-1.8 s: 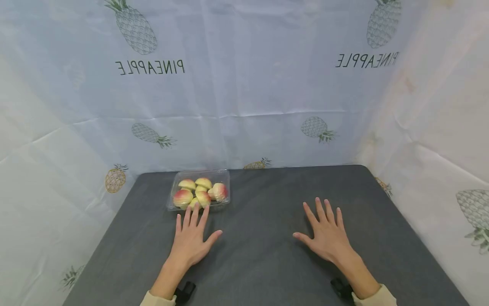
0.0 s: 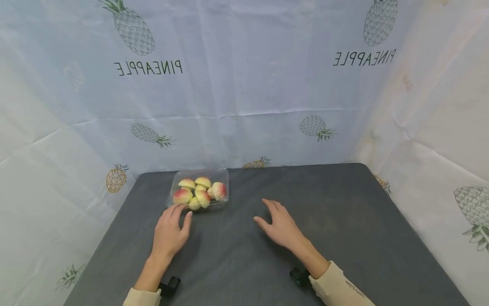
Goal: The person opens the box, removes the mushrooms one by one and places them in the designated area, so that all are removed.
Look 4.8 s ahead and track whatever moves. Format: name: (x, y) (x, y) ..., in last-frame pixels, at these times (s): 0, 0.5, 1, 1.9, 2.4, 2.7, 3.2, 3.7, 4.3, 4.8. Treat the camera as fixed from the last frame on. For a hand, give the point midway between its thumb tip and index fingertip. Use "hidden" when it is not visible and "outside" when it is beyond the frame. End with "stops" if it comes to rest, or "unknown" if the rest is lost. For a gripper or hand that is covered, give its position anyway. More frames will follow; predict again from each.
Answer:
clear plastic clamshell box: (199, 190) (199, 190) (199, 190) (199, 190) (199, 190) (199, 190) (201, 190) (206, 191) (211, 192) (217, 193)
yellow toy mushroom with red cap: (199, 201) (199, 201) (199, 201) (199, 201) (199, 200) (200, 200) (201, 200) (206, 202) (211, 203) (217, 205)
left hand: (187, 212) (175, 206) (171, 201) (169, 196) (173, 195) (174, 193) (176, 195) (182, 195) (188, 197) (193, 198)
right hand: (259, 211) (247, 205) (238, 200) (227, 192) (221, 189) (219, 189) (221, 190) (226, 192) (232, 193) (237, 194)

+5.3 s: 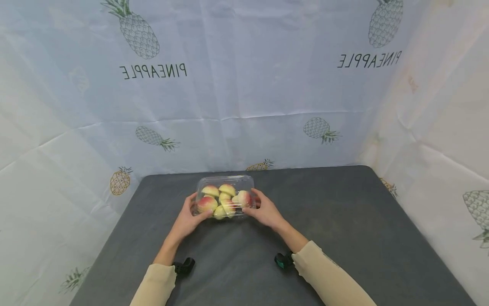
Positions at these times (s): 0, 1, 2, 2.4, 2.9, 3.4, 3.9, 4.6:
clear plastic clamshell box: (225, 198) (238, 200) (249, 201) (254, 203) (259, 203) (262, 202) stops
yellow toy mushroom with red cap: (225, 210) (238, 211) (249, 214) (254, 214) (259, 215) (263, 215) stops
left hand: (201, 202) (215, 204) (227, 206) (231, 207) (237, 207) (240, 207) stops
right hand: (247, 200) (261, 202) (273, 205) (278, 206) (285, 207) (288, 206) stops

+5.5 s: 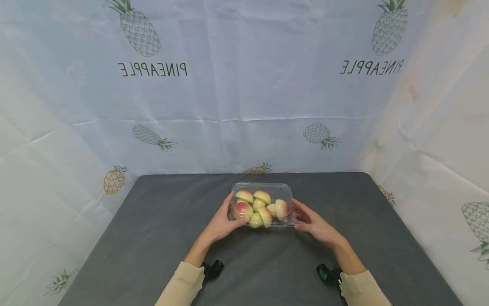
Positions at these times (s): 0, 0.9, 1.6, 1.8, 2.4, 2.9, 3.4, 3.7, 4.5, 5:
right hand: (293, 213) (292, 213) (291, 211) (291, 211) (290, 213) (289, 214) (289, 212) (289, 211) (289, 202) (291, 195)

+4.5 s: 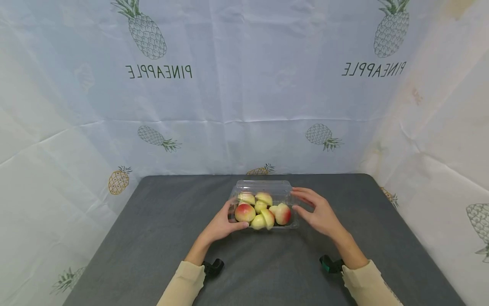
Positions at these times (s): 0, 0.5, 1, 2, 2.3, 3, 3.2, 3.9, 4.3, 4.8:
right hand: (292, 203) (294, 196) (295, 189) (295, 176) (295, 175) (295, 169) (294, 170) (293, 172) (292, 176) (291, 182)

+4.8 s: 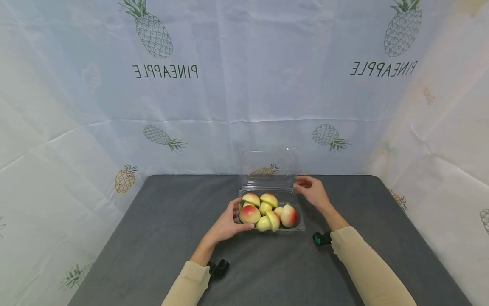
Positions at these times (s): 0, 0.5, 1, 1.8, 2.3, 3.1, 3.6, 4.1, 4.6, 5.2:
right hand: (296, 183) (296, 186) (297, 189) (302, 193) (295, 198) (280, 212) (273, 217) (268, 218) (268, 219) (273, 215)

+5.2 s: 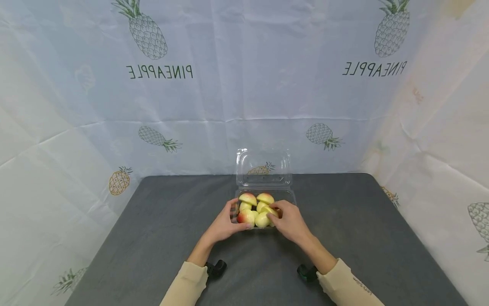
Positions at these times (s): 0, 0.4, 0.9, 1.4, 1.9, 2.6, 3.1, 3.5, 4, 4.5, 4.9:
yellow toy mushroom with red cap: (265, 217) (265, 215) (271, 211) (278, 207) (289, 203) (303, 193) (308, 188) (310, 187) (310, 192) (310, 196) (309, 197)
right hand: (268, 214) (270, 212) (274, 206) (282, 200) (293, 195) (307, 186) (312, 181) (315, 180) (314, 184) (312, 189) (311, 190)

